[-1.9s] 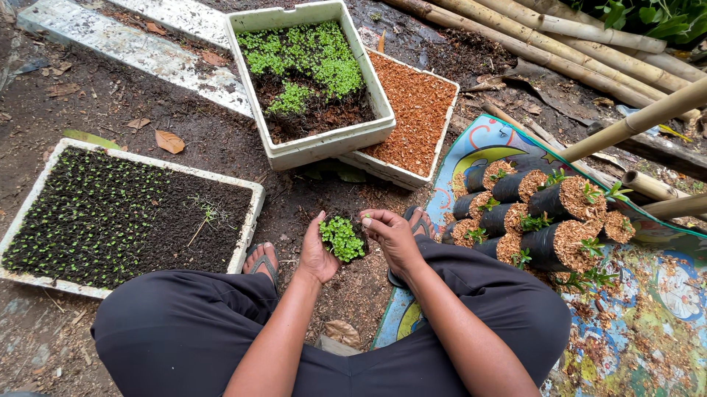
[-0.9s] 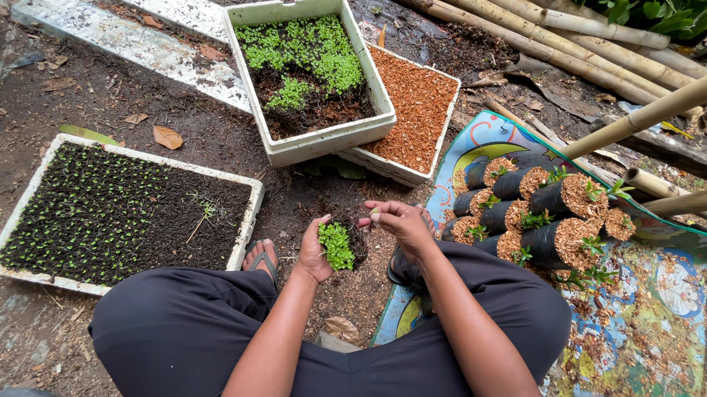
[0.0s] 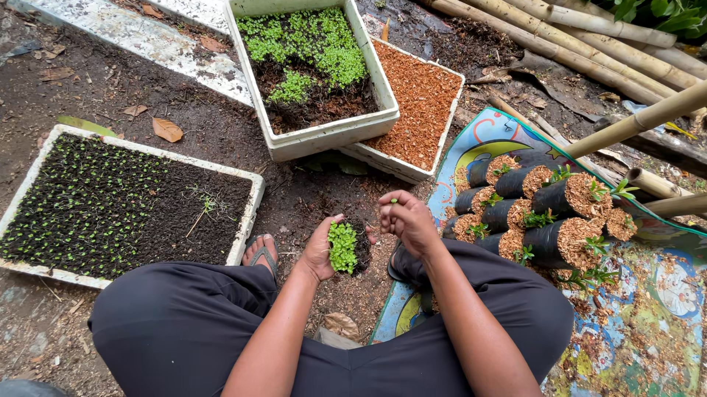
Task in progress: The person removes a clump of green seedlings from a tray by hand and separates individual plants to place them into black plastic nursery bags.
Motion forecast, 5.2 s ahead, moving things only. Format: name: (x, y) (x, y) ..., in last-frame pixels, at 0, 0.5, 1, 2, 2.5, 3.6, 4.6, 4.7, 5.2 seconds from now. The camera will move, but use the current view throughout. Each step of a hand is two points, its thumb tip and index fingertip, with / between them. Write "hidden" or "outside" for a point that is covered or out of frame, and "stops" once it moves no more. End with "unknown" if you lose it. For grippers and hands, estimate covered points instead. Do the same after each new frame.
large clump of green seedlings in soil: (346, 246) (348, 243) (343, 241) (332, 250) (335, 254) (335, 259) (334, 255) (334, 258) (357, 258)
pinch of tiny green sprouts: (394, 201) (375, 224) (385, 211) (390, 218) (380, 219) hidden hidden hidden hidden
left hand: (345, 219)/(366, 225) (342, 216)/(361, 223) (339, 212)/(347, 222) (319, 218)/(361, 214) (326, 221)/(365, 227) (341, 229)/(360, 238) (338, 223)/(356, 234) (332, 222)/(358, 237) (345, 209)/(377, 240)
right hand: (382, 210)/(382, 201) (358, 235)/(358, 225) (370, 218)/(367, 212) (376, 225)/(375, 219) (364, 224)/(364, 220) (381, 201)/(381, 195) (313, 200)/(306, 184) (347, 232)/(335, 202) (366, 283)/(360, 232)

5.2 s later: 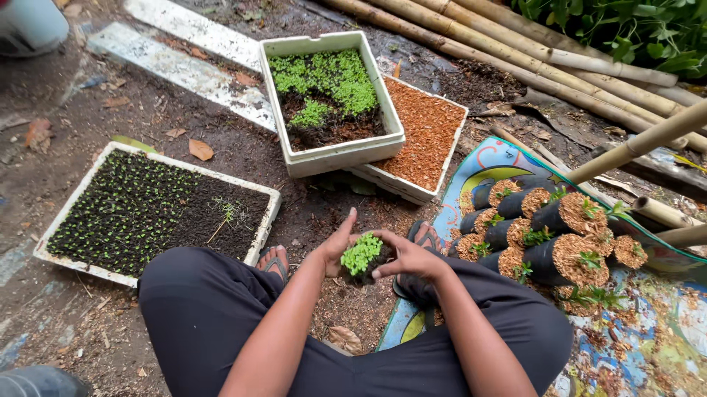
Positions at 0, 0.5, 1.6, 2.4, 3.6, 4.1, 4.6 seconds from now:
large clump of green seedlings in soil: (363, 257) (395, 212) (361, 211) (340, 202) (332, 183) (336, 209) (346, 206)
small clump of green seedlings in soil: hidden hidden hidden (393, 204) hidden (359, 204) (359, 204)
left hand: (354, 211)/(383, 242) (380, 209)/(370, 195) (360, 218)/(359, 207) (343, 211)/(343, 197) (338, 191)/(332, 181) (347, 218)/(335, 205) (360, 218)/(343, 201)
right hand: (370, 279)/(367, 234) (390, 230)/(402, 206) (369, 221)/(370, 207) (387, 209)/(388, 197) (381, 226)/(398, 209) (384, 219)/(385, 213) (378, 216)/(378, 212)

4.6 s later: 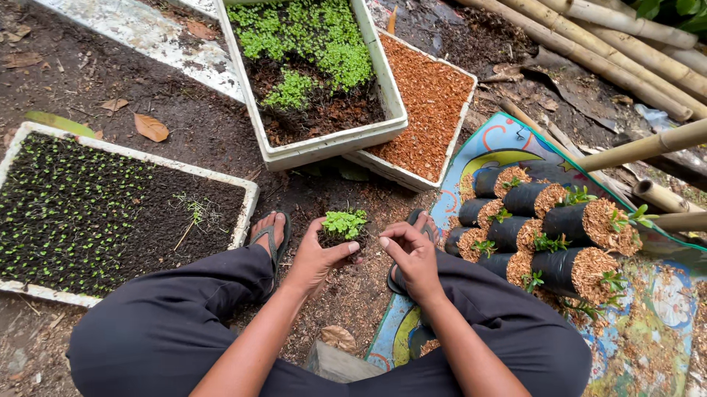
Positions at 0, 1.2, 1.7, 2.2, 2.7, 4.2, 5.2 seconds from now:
large clump of green seedlings in soil: (342, 228) (350, 236) (354, 250) (360, 264) (354, 238) (334, 229) (348, 240)
small bunch of thin green sprouts: hidden hidden (383, 235) (392, 231) (396, 235) (422, 243) (401, 233)
left hand: (361, 246)/(338, 218) (360, 248)/(344, 230) (346, 265)/(353, 242) (352, 280)/(365, 255) (362, 258)/(349, 232) (336, 243)/(340, 214) (350, 258)/(352, 226)
right hand: (381, 241)/(382, 235) (380, 238)/(380, 233) (382, 240)/(383, 237) (395, 229)/(395, 225) (378, 246)/(379, 233) (415, 253)/(410, 248) (386, 237)/(383, 230)

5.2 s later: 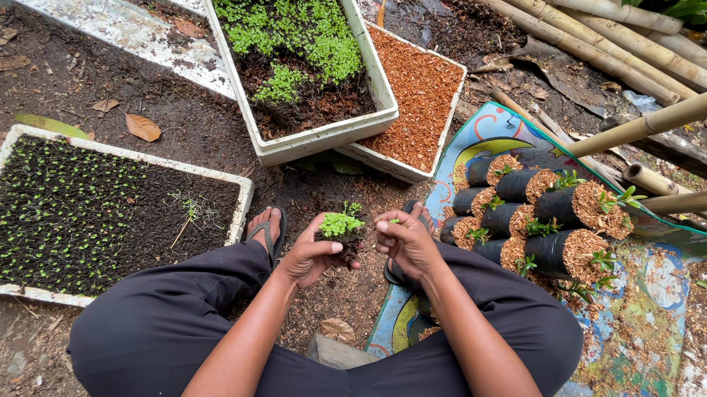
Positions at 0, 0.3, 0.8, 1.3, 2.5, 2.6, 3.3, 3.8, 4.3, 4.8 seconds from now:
large clump of green seedlings in soil: (340, 230) (330, 226) (344, 232) (343, 230) (335, 237) (337, 238) (327, 236) (327, 229) (331, 235) (353, 266)
small bunch of thin green sprouts: (393, 222) (395, 223) (383, 231) (381, 227) (384, 231) (383, 230) (404, 217) (382, 232) (385, 228) (388, 208)
left hand: (343, 247)/(345, 217) (334, 241)/(340, 210) (349, 250)/(347, 219) (350, 244)/(346, 215) (328, 256)/(345, 224) (329, 259)/(347, 226) (318, 252)/(340, 225) (320, 243)/(343, 215) (325, 250)/(348, 222) (354, 273)/(353, 257)
right hand: (378, 227)/(376, 220) (380, 227)/(378, 223) (366, 238)/(365, 228) (369, 231)/(368, 225) (367, 239)/(367, 236) (366, 237)/(366, 233) (394, 221)/(395, 219) (367, 243)/(365, 228) (364, 227)/(364, 223) (364, 214)/(366, 211)

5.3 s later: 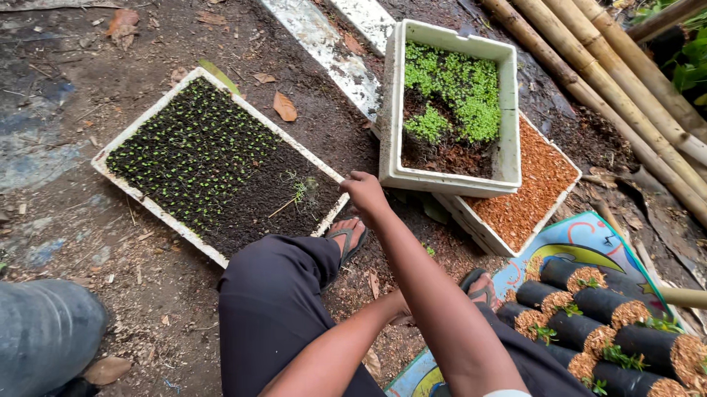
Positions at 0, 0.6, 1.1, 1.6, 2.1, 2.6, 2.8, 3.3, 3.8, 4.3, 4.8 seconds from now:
large clump of green seedlings in soil: (434, 299) (442, 283) (449, 297) (440, 293) (442, 293) (434, 286) (435, 288) (443, 294) (436, 294) (436, 292) (441, 298)
left hand: (436, 311)/(430, 284) (450, 297)/(437, 274) (450, 309)/(444, 282) (452, 313)/(438, 284) (452, 319)/(439, 284) (438, 308)/(415, 272) (441, 311)/(414, 275) (442, 310)/(428, 276) (439, 312)/(425, 280) (437, 309)/(425, 279) (439, 315)/(430, 280)
right hand: (341, 189)/(352, 174) (483, 316)/(484, 306) (464, 315)/(465, 303) (454, 315)/(459, 309) (452, 314)/(459, 302) (444, 314)/(454, 307) (445, 311)/(454, 301) (456, 303)/(457, 297) (471, 301)/(471, 297) (478, 307)/(481, 301) (453, 305)/(458, 299)

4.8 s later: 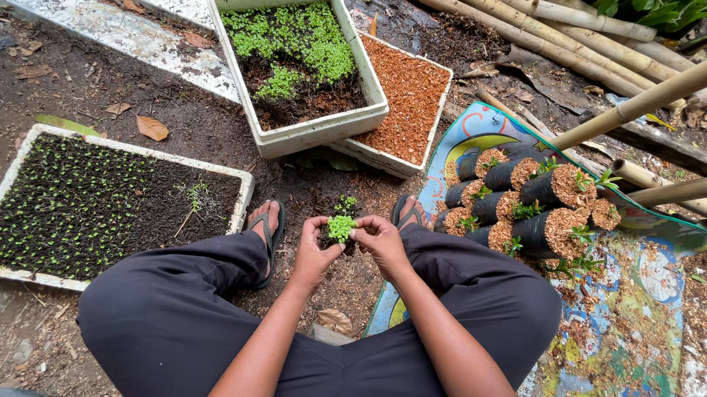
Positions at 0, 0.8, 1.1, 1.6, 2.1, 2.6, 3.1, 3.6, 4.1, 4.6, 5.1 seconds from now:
large clump of green seedlings in soil: (339, 230) (339, 228) (333, 229) (331, 227) (333, 225) (326, 230) (324, 229) (329, 231) (324, 228) (333, 248) (336, 251)
few tiny green sprouts: (358, 225) (363, 223) (372, 218) (365, 226) (358, 227) (364, 221) (364, 224) (364, 225) (367, 218) (361, 228) (367, 220)
left hand: (343, 246)/(325, 220) (342, 245)/(324, 222) (337, 244)/(318, 220) (329, 242)/(313, 215) (345, 243)/(321, 219) (335, 238)/(316, 219) (331, 238)/(317, 217) (340, 241)/(319, 218) (330, 237)/(315, 217) (326, 263)/(348, 227) (331, 267)/(355, 236)
right hand: (350, 232)/(355, 224) (358, 225)/(361, 222) (367, 219)/(370, 216) (364, 229)/(363, 220) (349, 228)/(351, 223) (360, 222)/(361, 217) (362, 223)/(363, 220) (350, 229)/(351, 223) (364, 219)/(361, 213) (357, 227)/(357, 222) (363, 223)/(361, 218)

